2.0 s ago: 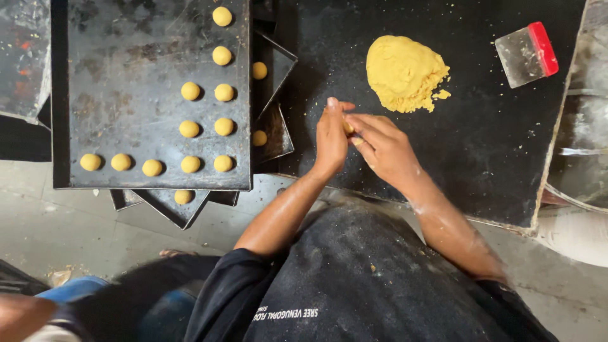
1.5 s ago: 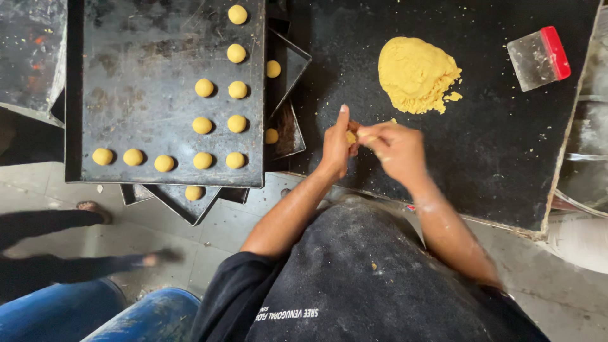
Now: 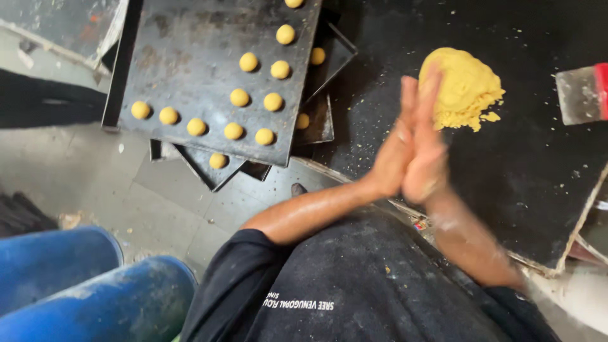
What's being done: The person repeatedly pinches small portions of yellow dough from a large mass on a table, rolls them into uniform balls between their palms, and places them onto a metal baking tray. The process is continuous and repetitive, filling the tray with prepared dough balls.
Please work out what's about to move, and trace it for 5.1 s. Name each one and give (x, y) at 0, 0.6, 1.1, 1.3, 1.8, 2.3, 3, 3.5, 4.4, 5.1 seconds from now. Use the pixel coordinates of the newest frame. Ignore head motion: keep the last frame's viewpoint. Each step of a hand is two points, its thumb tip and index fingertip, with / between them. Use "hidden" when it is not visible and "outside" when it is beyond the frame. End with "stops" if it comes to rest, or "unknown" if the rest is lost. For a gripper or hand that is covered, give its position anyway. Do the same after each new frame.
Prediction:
small yellow dough ball: hidden hidden hidden (371, 132) (369, 149) (354, 163) (343, 149) (327, 119) (304, 74) (226, 95)
left hand: (400, 129)/(405, 80) (320, 121)/(312, 56) (306, 127)/(284, 65) (285, 159)/(292, 74) (316, 160)/(320, 87) (343, 133)/(302, 72) (278, 147)/(293, 79) (264, 119)/(287, 68) (176, 158)/(195, 111) (357, 135)/(374, 130)
right hand: (428, 122)/(435, 73) (348, 130)/(389, 66) (289, 185)/(309, 62) (306, 115)/(333, 22) (311, 167)/(340, 52) (316, 186)/(318, 72) (304, 178)/(299, 74) (289, 152)/(271, 72) (259, 87)/(235, 62) (493, 108)/(510, 97)

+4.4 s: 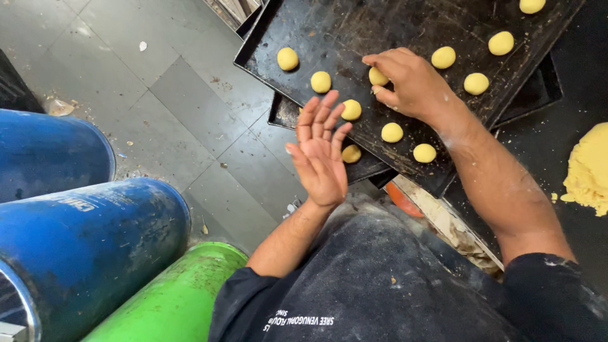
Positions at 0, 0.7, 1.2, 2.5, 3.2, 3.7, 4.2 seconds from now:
small yellow dough ball: (378, 75) (322, 72) stops
small yellow dough ball: hidden hidden hidden (600, 200) hidden hidden (590, 212)
left hand: (287, 143)/(314, 96) (459, 178)/(474, 177) (521, 196)/(531, 200) (535, 199)/(540, 203) (562, 177)/(565, 173) (598, 178)/outside (593, 165)/(601, 139)
right hand: (374, 90)/(364, 57) (566, 185)/(590, 183) (599, 184)/outside (606, 205)/(602, 202) outside/(606, 170) outside outside

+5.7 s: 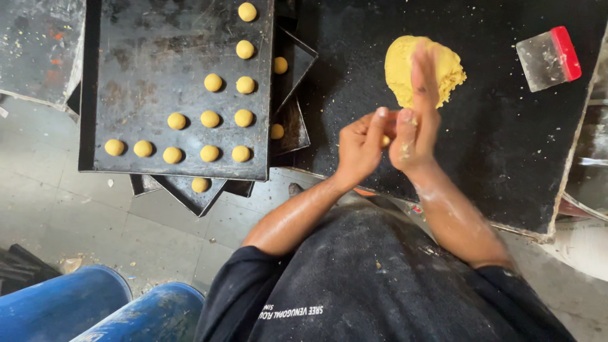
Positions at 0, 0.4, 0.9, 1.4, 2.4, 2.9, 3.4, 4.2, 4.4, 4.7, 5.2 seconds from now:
small yellow dough ball: (385, 141) hidden hidden hidden (350, 174) (313, 172) (300, 173) (281, 175) (282, 164) (278, 176) (262, 169)
left hand: (381, 115)/(395, 121) (377, 117)/(384, 125) (375, 118)/(379, 110) (420, 135)/(410, 84) (305, 174)/(330, 102) (268, 199)/(268, 106) (247, 173)/(229, 96) (232, 165)/(206, 94) (219, 184)/(223, 101) (222, 186)/(202, 111) (202, 179)/(198, 111)
right hand: (398, 113)/(411, 61) (382, 149)/(381, 143) (406, 120)/(406, 107) (444, 105)/(432, 51) (339, 144)/(326, 63) (292, 200)/(295, 85) (244, 254)/(240, 91) (264, 212)/(235, 115) (246, 202)/(232, 83) (228, 219)/(218, 91) (229, 196)/(185, 116)

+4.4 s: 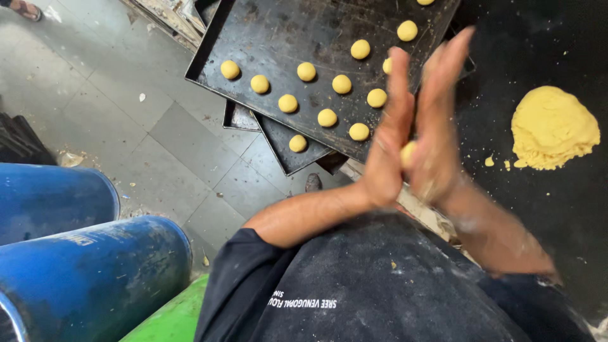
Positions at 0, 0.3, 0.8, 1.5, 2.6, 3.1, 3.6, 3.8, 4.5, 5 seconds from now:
small yellow dough ball: (409, 154) (404, 163) (384, 150) (359, 146) (306, 47) stops
small yellow dough ball: hidden hidden hidden hidden hidden (573, 162) (574, 165) (540, 165) (578, 148) hidden
left hand: (388, 145)/(402, 70) (385, 148)/(388, 70) (365, 132)/(374, 68) (301, 123)/(335, 82) (431, 154)/(447, 153) (499, 161)/(511, 168) (490, 150)/(499, 155) (483, 147)/(491, 152) (549, 146)/(556, 143) (537, 127)/(553, 121)
right hand: (417, 173)/(456, 58) (407, 180)/(439, 59) (397, 160)/(382, 67) (362, 157)/(351, 142) (582, 145)/(593, 130) (558, 154)/(595, 148) (570, 169)/(581, 157) (543, 168)/(545, 162) (604, 154)/(606, 130) (597, 144)/outside

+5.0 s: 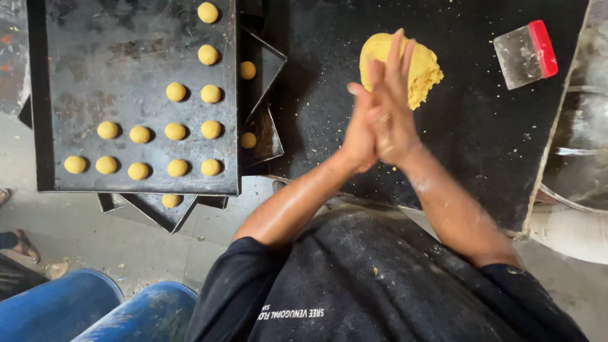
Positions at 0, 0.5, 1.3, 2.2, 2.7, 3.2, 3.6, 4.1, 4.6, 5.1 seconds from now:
small yellow dough ball: hidden hidden hidden (378, 146) (325, 185) (283, 186) (245, 188) (223, 196) (202, 203) (179, 210)
left hand: (358, 90)/(381, 70) (354, 124)/(352, 72) (346, 99)/(357, 106) (368, 146)/(369, 90) (326, 137)/(309, 68) (214, 167)/(234, 92) (228, 190)/(207, 100) (199, 217)/(175, 117) (163, 201)/(143, 118) (155, 253)/(142, 146)
right hand: (376, 108)/(376, 50) (355, 151)/(339, 80) (355, 136)/(350, 129) (395, 133)/(386, 51) (320, 204)/(294, 105) (240, 215)/(220, 98) (231, 207)/(214, 85) (225, 232)/(159, 154) (178, 234)/(161, 110) (175, 225)/(117, 74)

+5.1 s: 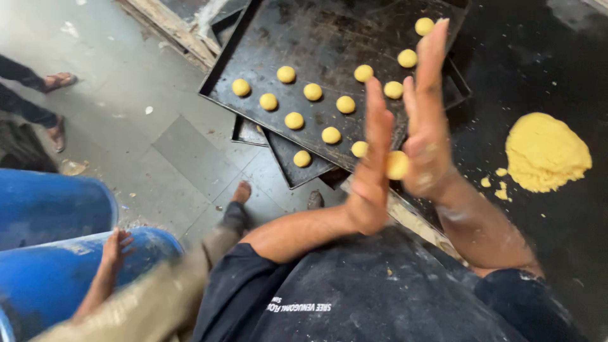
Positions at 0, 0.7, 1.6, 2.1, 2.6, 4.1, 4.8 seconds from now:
small yellow dough ball: hidden hidden (362, 150) (340, 139) (355, 106) outside outside
left hand: (362, 186)/(384, 104) (402, 173)/(407, 92) (364, 128)/(379, 73) (320, 118)/(350, 76) (314, 134)/(340, 107) (499, 196)/(488, 176) (489, 190)/(480, 176)
right hand: (410, 174)/(427, 50) (397, 221)/(421, 128) (380, 188)/(368, 92) (410, 135)/(385, 81) (377, 149)/(377, 125) (584, 191)/(596, 177) (585, 191)/(592, 183)

